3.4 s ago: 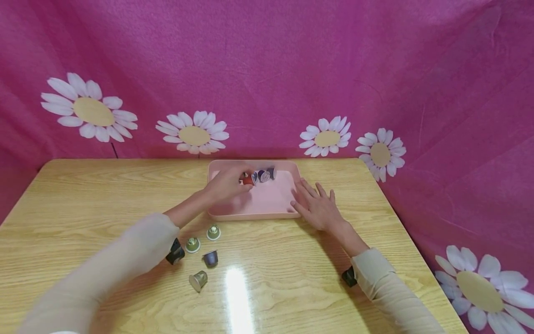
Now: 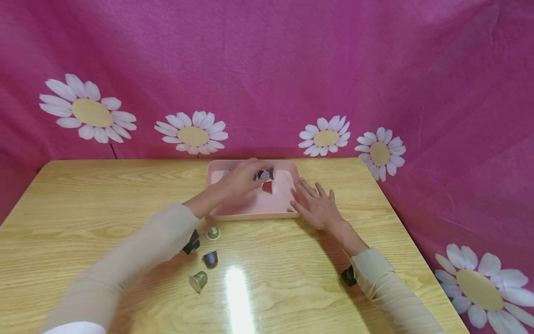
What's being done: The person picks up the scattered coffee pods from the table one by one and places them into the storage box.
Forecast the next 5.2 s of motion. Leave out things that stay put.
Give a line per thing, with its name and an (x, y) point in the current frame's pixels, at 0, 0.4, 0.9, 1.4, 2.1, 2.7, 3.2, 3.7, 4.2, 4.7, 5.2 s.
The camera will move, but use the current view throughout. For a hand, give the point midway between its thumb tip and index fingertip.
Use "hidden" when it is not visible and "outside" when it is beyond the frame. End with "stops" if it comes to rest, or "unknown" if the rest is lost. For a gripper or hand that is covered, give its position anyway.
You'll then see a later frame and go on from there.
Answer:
shiny green coffee pod: (192, 244) (192, 244) (192, 244) (192, 244) (192, 244) (192, 244) (192, 244) (190, 233) (194, 211) (210, 197) (232, 190)
left hand: (271, 172) (250, 174) (224, 191) (209, 214) (204, 239) (203, 240) (202, 240) (199, 229) (202, 210) (218, 197) (238, 190)

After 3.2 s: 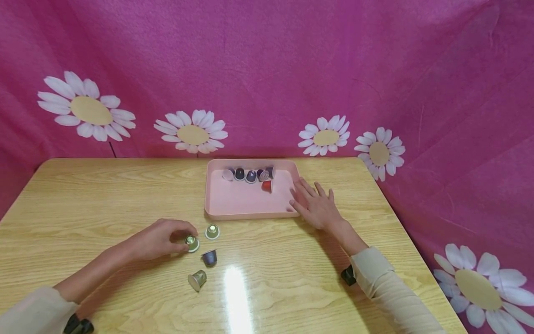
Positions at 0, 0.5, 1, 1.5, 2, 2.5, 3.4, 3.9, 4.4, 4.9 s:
shiny green coffee pod: (191, 243) (189, 232) (193, 210) (210, 197) (231, 189) (242, 185) (252, 183) (254, 184) stops
left hand: (201, 239) (198, 228) (201, 210) (218, 196) (238, 189) (250, 186) (259, 183) stops

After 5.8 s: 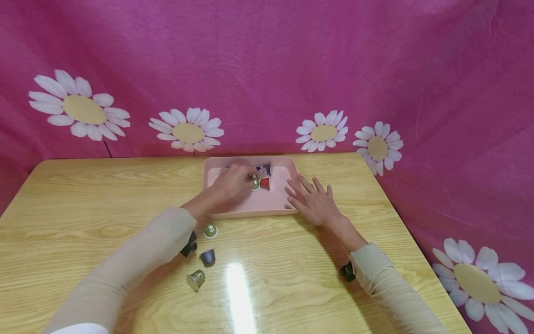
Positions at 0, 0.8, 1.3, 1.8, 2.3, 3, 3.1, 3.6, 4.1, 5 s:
shiny green coffee pod: (210, 230) (210, 230) (210, 230) (210, 230) (210, 230) (211, 230) (211, 230) (217, 226) (222, 207) (234, 187)
left hand: (260, 180) (252, 181) (235, 193) (221, 216) (219, 223) (220, 227) (220, 226) (225, 224) (230, 206) (242, 186)

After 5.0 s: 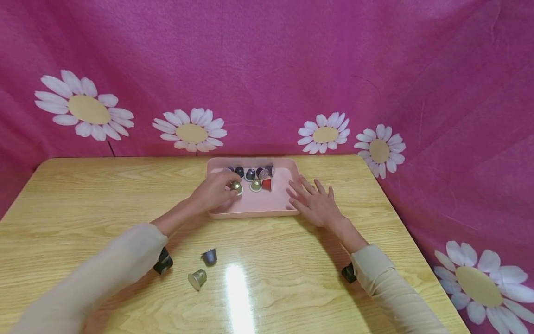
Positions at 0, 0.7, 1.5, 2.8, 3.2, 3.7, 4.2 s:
left hand: (244, 187) (249, 182) (251, 181) (236, 205) (229, 229) (224, 244) (223, 251)

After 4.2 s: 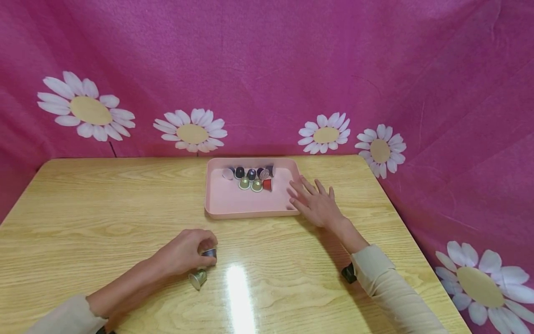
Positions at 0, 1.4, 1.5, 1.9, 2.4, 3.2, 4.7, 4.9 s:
blue-grey coffee pod: (209, 254) (221, 211) (224, 206) (228, 192) (232, 185) stops
left hand: (223, 250) (233, 211) (235, 207) (240, 193) (243, 186) (242, 184) (238, 181) (236, 181)

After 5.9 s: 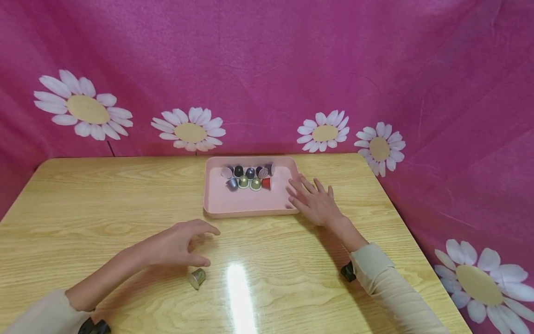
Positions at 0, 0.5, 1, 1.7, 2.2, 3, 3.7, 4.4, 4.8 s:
olive-gold coffee pod: (197, 277) (197, 277) (198, 275) (205, 250) (213, 211) (222, 191) (222, 188) stops
left hand: (221, 243) (213, 270) (211, 275) (218, 248) (223, 212) (233, 191) stops

